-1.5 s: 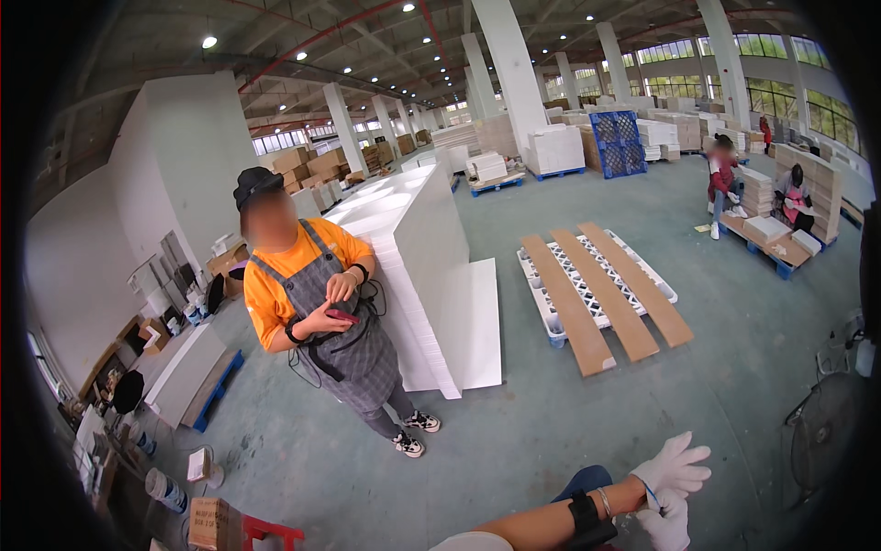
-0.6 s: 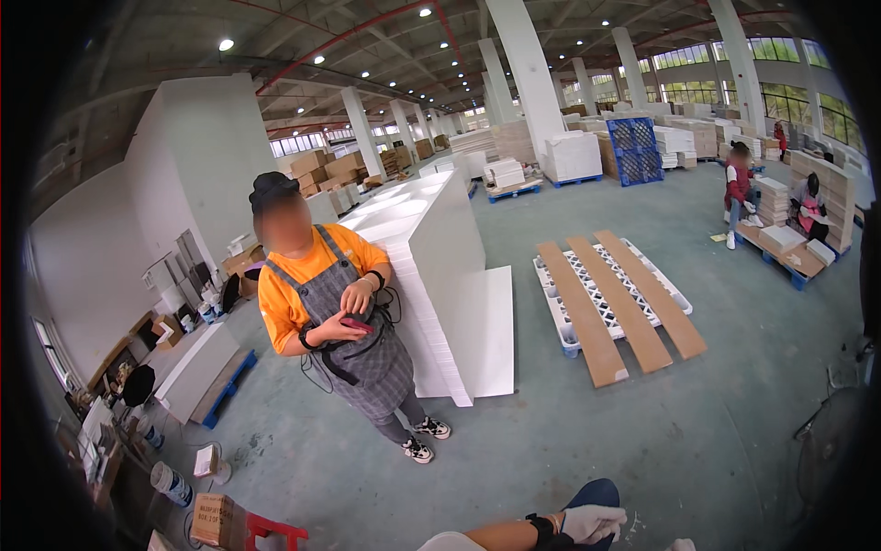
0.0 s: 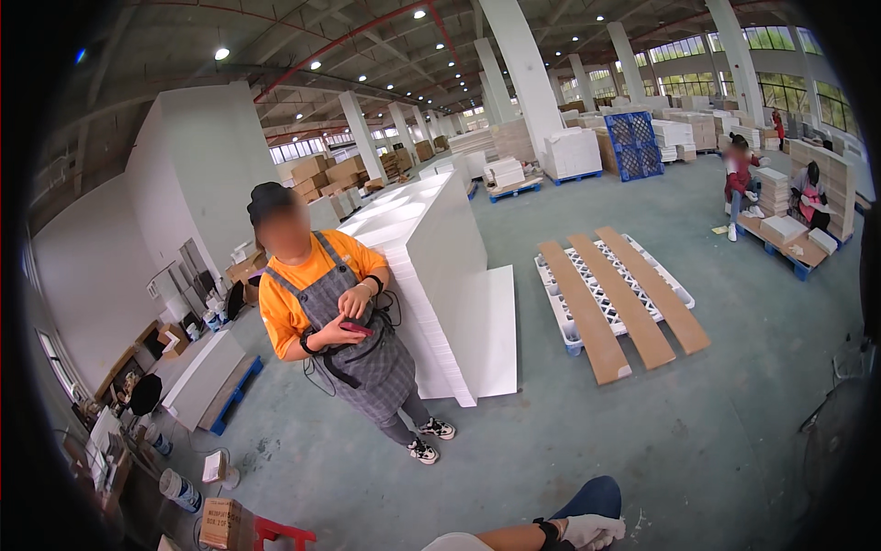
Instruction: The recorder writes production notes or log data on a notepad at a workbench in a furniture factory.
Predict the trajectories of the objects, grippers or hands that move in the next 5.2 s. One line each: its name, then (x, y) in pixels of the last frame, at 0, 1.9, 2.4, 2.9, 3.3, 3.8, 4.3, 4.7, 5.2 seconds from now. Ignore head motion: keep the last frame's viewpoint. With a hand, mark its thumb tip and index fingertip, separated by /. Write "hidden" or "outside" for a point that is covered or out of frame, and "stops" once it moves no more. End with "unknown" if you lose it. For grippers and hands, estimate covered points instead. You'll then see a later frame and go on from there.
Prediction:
left hand: (623, 529)/(622, 539) (618, 489)/(599, 501) (588, 473)/(582, 487) (697, 512)/(684, 526) unknown

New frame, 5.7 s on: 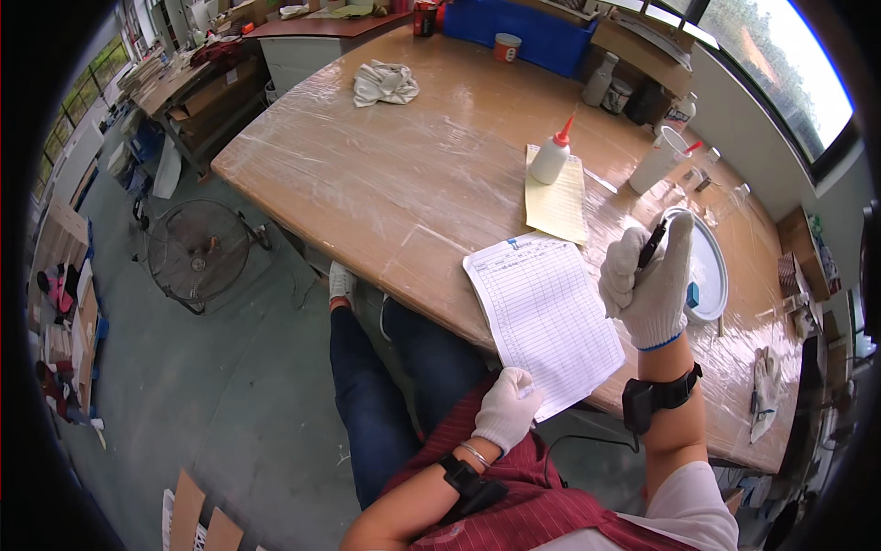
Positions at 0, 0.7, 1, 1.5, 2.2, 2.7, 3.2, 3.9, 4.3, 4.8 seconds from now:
white log sheets with blue binder clip: (542, 322) (548, 322) (537, 322) (540, 309) stops
black pen: (651, 245) (607, 258) (534, 228) (531, 259) stops
left hand: (539, 390)/(526, 380) (497, 351)/(512, 325) (510, 370)/(516, 329) (519, 363)/(517, 335) (515, 359)/(517, 339) (520, 355)/(509, 350) (517, 354)/(514, 340) (521, 358)/(514, 343) (519, 356)/(510, 350) (516, 352)/(516, 335)
right hand: (683, 209)/(630, 263) (631, 222)/(606, 242) (581, 220)/(544, 245) (532, 310)/(533, 302) (519, 320)/(528, 309) (516, 318)/(526, 307) (516, 319)/(526, 308) (516, 320)/(525, 309) (516, 319)/(526, 307) (526, 317)/(532, 304)

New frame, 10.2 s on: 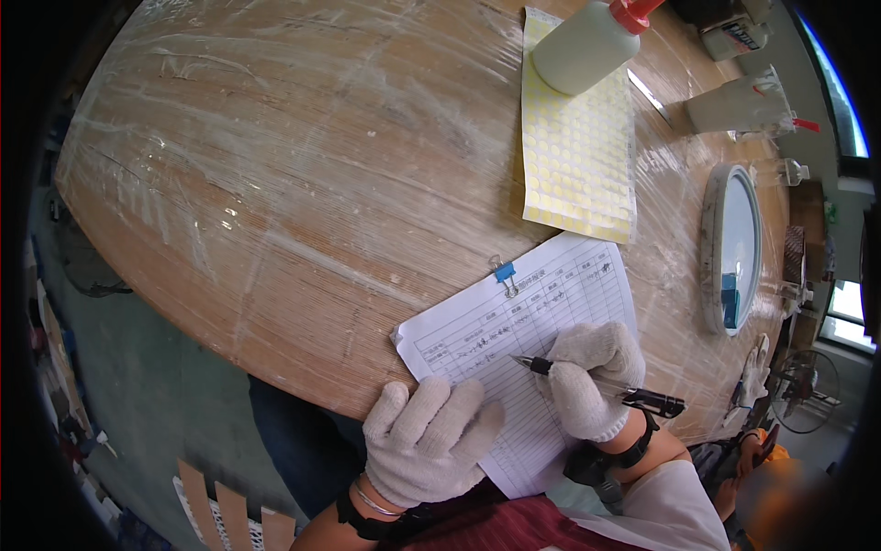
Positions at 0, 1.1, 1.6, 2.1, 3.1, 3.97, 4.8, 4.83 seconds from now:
black pen: (600, 384) (604, 372) (601, 376) (607, 370) (613, 368) (630, 349) (619, 354) (619, 354)
right hand: (537, 372)/(555, 360) (539, 355)/(563, 347) (542, 359)/(563, 352) (549, 357)/(564, 344) (552, 347)/(574, 343) (574, 334)/(590, 326) (561, 345)/(579, 329) (561, 345)/(579, 329)

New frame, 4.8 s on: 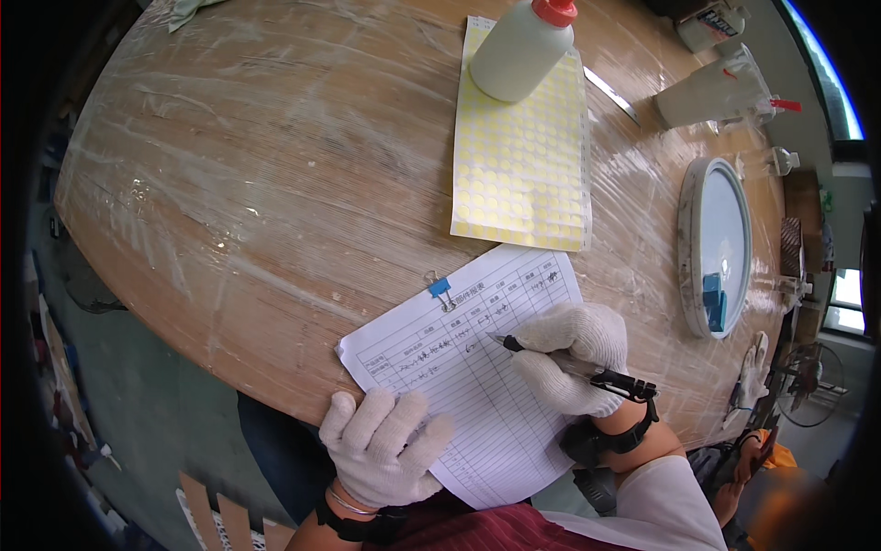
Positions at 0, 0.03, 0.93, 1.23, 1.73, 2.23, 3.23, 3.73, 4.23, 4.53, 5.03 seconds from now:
black pen: (573, 366) (572, 366) (572, 372) (574, 371) (574, 370) (574, 373) (588, 360) stops
right hand: (512, 357)/(527, 341) (511, 357)/(527, 341) (508, 357)/(527, 347) (510, 355)/(529, 346) (512, 354)/(529, 345) (513, 355)/(530, 348) (524, 345)/(546, 335) stops

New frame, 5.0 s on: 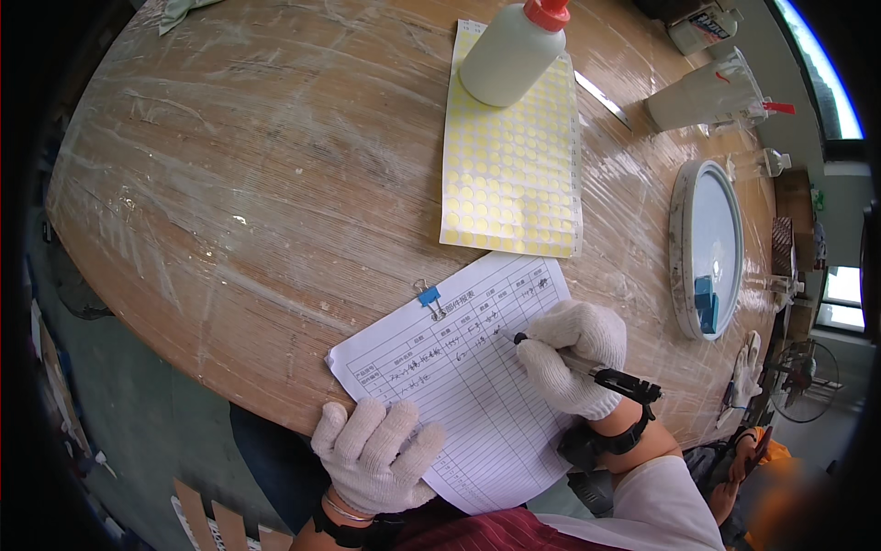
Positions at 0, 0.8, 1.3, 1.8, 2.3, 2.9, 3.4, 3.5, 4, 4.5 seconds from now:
black pen: (580, 365) (582, 365) (613, 328) (633, 292) (616, 304) (609, 321) (616, 319) stops
left hand: (459, 462)/(430, 433) (462, 466)/(431, 433) (450, 460)/(428, 433) (429, 445)/(437, 422) (430, 475)/(435, 437) (544, 397)/(540, 338) (557, 389)/(554, 327) (558, 389)/(555, 328) (557, 388)/(554, 334) (557, 389)/(553, 341)
right hand: (514, 348)/(537, 342) (516, 347)/(539, 345) (579, 305)/(582, 308) (590, 278)/(587, 257) (568, 288)/(571, 291) (551, 307)/(562, 301) (558, 298)/(571, 298) stops

